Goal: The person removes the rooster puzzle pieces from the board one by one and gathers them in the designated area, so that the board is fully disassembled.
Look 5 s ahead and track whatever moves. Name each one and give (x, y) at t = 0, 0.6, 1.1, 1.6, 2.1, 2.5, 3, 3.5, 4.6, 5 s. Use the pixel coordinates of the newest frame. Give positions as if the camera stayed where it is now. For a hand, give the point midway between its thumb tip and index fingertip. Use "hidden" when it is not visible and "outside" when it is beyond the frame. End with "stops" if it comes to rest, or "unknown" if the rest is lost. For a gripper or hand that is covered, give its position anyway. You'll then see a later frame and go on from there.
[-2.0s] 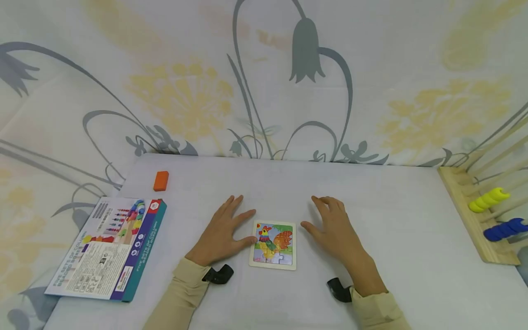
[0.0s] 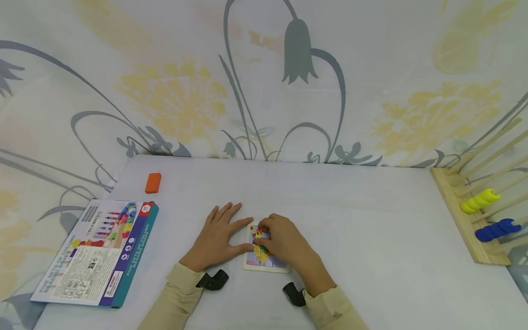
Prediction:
rooster head puzzle piece: (257, 232) (257, 232) (257, 231) (258, 231) (257, 231) (257, 231) (257, 231) (257, 231) (260, 227) (280, 200)
right hand: (259, 235) (260, 234) (260, 233) (259, 234) (260, 237) (260, 236) (259, 235) (259, 233) (264, 227) (284, 200)

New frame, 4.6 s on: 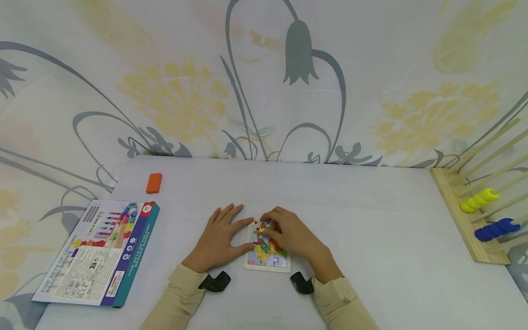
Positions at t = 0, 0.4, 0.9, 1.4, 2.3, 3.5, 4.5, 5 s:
rooster head puzzle piece: (261, 227) (280, 200) (288, 177) stops
right hand: (264, 226) (284, 200) (292, 176) (291, 174) (294, 176) (274, 236) stops

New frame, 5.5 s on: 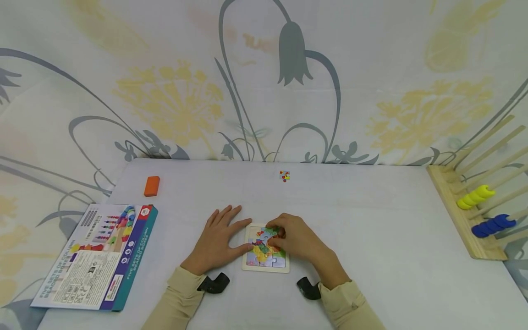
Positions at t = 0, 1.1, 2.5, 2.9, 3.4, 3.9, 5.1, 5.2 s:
light blue puzzle piece: (266, 235) (292, 199) (299, 176) stops
right hand: (269, 235) (296, 199) (302, 175) (302, 175) (302, 175) (304, 181) (284, 237) (284, 238)

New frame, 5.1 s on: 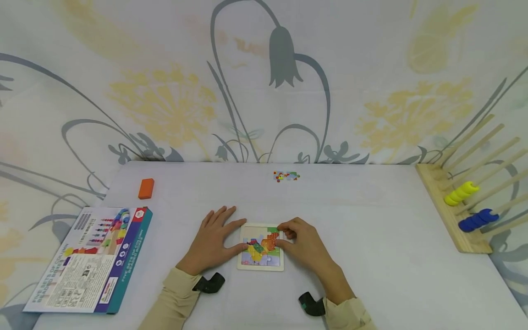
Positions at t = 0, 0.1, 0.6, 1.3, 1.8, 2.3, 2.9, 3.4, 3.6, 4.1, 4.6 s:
green and orange puzzle piece: (274, 234) (274, 234) (274, 234) (276, 235) (278, 235) (279, 236) (280, 236) (292, 222) (295, 214) (306, 190) (307, 178)
right hand: (278, 236) (278, 237) (278, 236) (279, 236) (281, 235) (285, 235) (286, 236) (298, 223) (302, 215) (312, 190) (312, 178)

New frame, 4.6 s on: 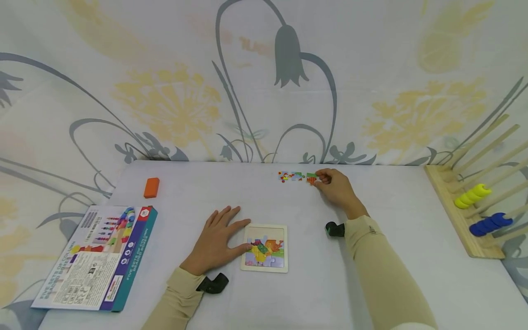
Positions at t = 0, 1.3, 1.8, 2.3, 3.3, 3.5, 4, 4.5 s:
right hand: (317, 179) (317, 177) (316, 177) (317, 177) (277, 228) (263, 239) (258, 247) (259, 248)

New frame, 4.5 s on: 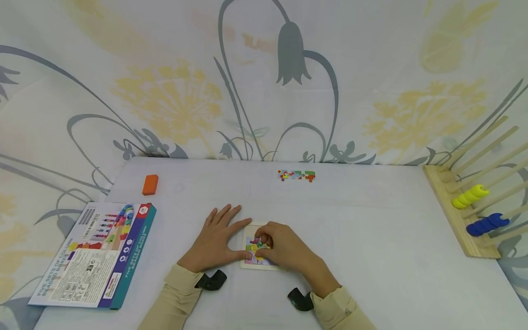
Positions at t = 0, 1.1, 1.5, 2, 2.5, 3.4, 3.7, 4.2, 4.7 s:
purple and green puzzle piece: (252, 245) (253, 245) (253, 244) (258, 236) (274, 212) (284, 187) stops
right hand: (258, 246) (258, 245) (259, 243) (262, 234) (279, 210) (287, 187) stops

